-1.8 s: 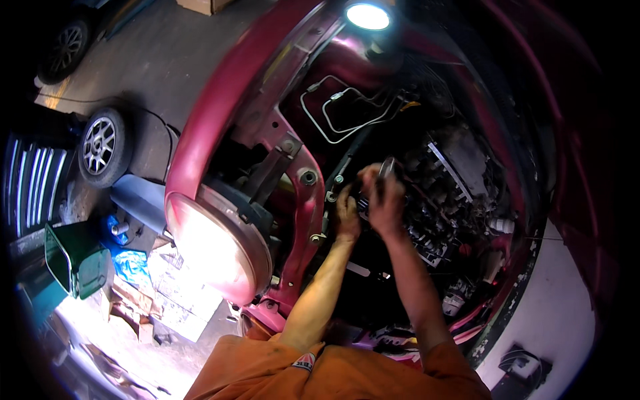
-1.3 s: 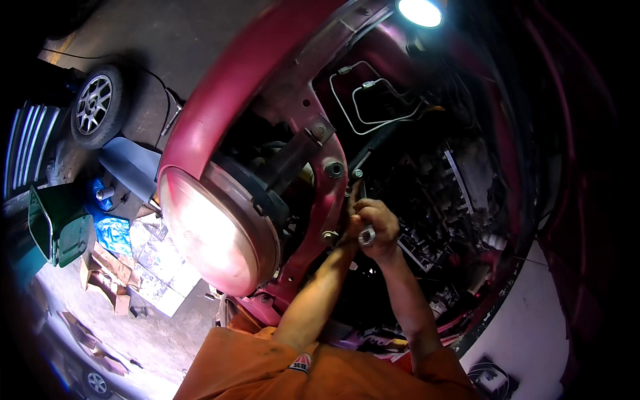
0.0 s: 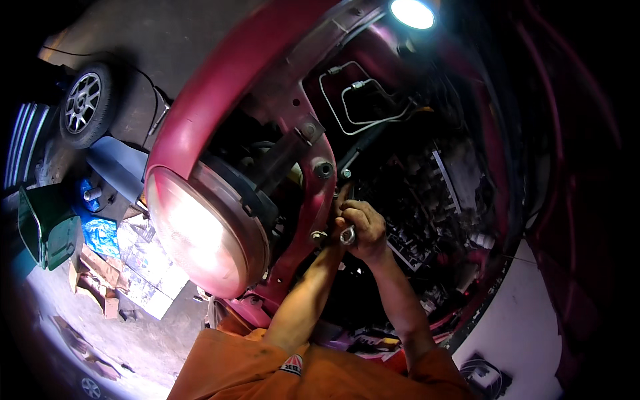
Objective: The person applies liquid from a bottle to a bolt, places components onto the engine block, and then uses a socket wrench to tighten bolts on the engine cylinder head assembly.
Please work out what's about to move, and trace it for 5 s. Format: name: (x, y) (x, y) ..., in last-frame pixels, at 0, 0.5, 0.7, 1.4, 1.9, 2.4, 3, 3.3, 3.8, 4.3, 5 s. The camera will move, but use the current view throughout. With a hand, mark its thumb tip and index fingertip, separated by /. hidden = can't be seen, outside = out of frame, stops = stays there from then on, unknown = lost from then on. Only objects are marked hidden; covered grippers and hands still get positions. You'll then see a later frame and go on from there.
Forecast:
silver offset ring wrench: (347, 213) (389, 174) (342, 214) (360, 204) (336, 219) (384, 192) (383, 154) (381, 149) (347, 211) (384, 187) (384, 152)
left hand: (357, 202)/(356, 183) (355, 194)/(356, 180) (347, 200)/(350, 186) (348, 197)/(348, 182) (346, 199)/(350, 187) (353, 196)/(356, 187) (349, 191)/(351, 180) (352, 192)/(354, 180) (346, 196)/(351, 182) (353, 193)/(353, 181) (351, 193)/(353, 180)
right hand: (347, 214)/(353, 210) (390, 165)/(385, 168) (338, 213)/(346, 210) (357, 198)/(361, 194) (340, 216)/(347, 214) (373, 183)/(376, 185) (396, 141)/(392, 135) (391, 127)/(390, 128) (336, 219)/(345, 216) (381, 176)/(382, 180) (398, 137)/(395, 131)

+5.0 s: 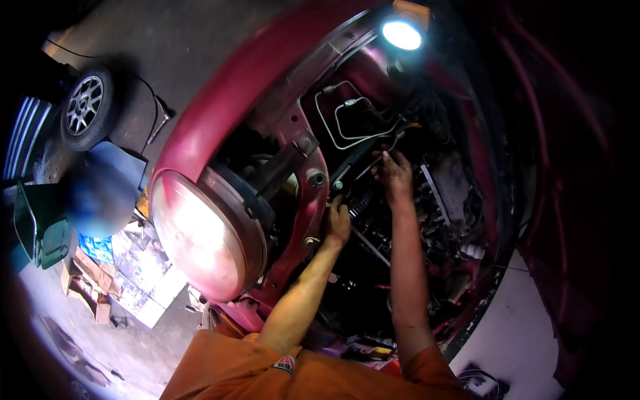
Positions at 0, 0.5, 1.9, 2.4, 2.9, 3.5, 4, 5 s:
silver offset ring wrench: (372, 166) (373, 197) (354, 205) (376, 190) (381, 188) (374, 194) (381, 192) hidden
left hand: (341, 205)/(343, 194) (344, 207)/(350, 194) (364, 213)/(351, 197) (369, 207)/(351, 190) (367, 207)/(348, 192) (369, 205)/(353, 190) (364, 202)/(349, 186) (399, 122)/(383, 122)
right hand: (386, 152)/(382, 146) (378, 190)/(380, 191) (383, 200)/(374, 225) (403, 164)/(395, 185) (409, 152)/(399, 180) (403, 164)/(397, 190) (406, 169)/(387, 168) outside

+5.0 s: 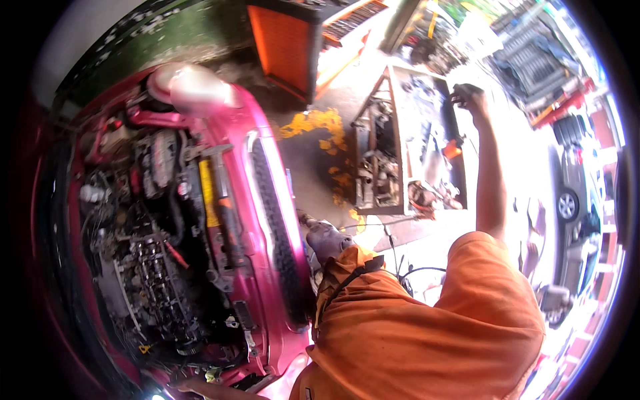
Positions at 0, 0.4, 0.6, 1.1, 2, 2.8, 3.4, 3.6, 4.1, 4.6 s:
large dark steel wrench: hidden (444, 192) (442, 187) (379, 216) (165, 288) (169, 311) (164, 318) (161, 318) (155, 332) hidden
left hand: (167, 382)/(169, 369) (152, 351)/(156, 340) (149, 340)/(154, 330) (169, 358)/(172, 349) (175, 366)/(178, 361) (170, 365)/(175, 358) (168, 367)/(172, 359) (167, 366)/(169, 359) (161, 372)/(171, 370) (158, 372)/(165, 371)
right hand: (458, 87)/(456, 92) (449, 183)/(449, 182) (446, 181)/(447, 179) (452, 169)/(455, 168) (177, 277)/(170, 279) (171, 308)/(167, 303) (169, 319)/(165, 318) (165, 320)/(160, 318) (152, 340)/(155, 329) (143, 333)/(146, 322)

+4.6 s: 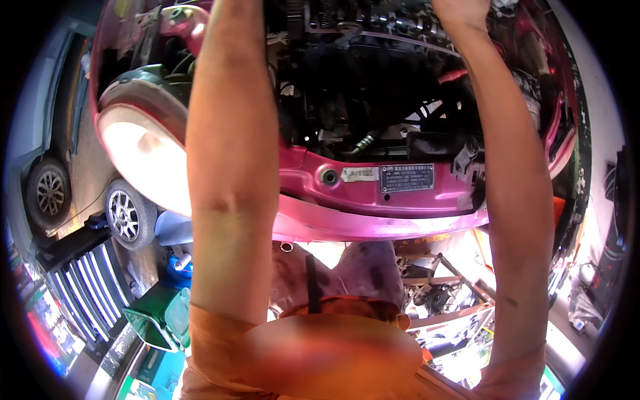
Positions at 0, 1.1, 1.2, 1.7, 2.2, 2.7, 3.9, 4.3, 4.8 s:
large dark steel wrench: hidden hidden hidden outside outside (413, 19) (425, 21) stops
right hand: outside outside outside outside outside/(438, 7) (437, 30)/(433, 24) (458, 28)/(455, 26) (458, 32)/(454, 28) (453, 28)/(449, 26)

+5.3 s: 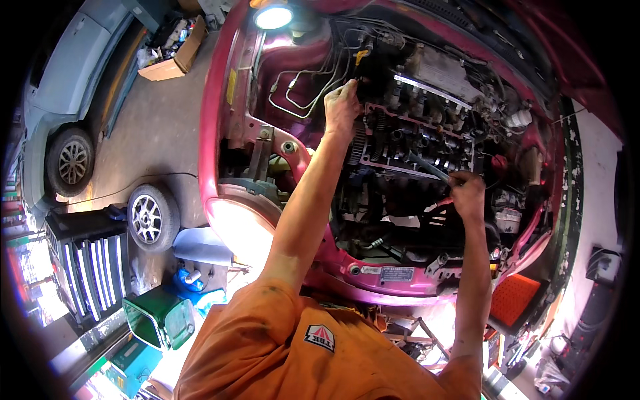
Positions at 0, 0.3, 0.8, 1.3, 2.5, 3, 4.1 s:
silver offset ring wrench: (348, 96) (345, 95) (350, 98) (346, 98) hidden (306, 87) (285, 81)
large dark steel wrench: (435, 171) (436, 168) (437, 171) (436, 167) (434, 175) (433, 151) (461, 272)
left hand: (353, 80)/(349, 97) (348, 77)/(350, 99) (353, 79)/(357, 94) (353, 79)/(356, 92) (321, 75)/(321, 81) (317, 81)/(313, 74) (293, 61)/(294, 60)
right hand: (452, 179)/(451, 176) (452, 178)/(450, 174) (462, 159)/(453, 165) (465, 157)/(457, 160) (427, 168)/(429, 175) (426, 159)/(430, 154) (473, 268)/(469, 266)

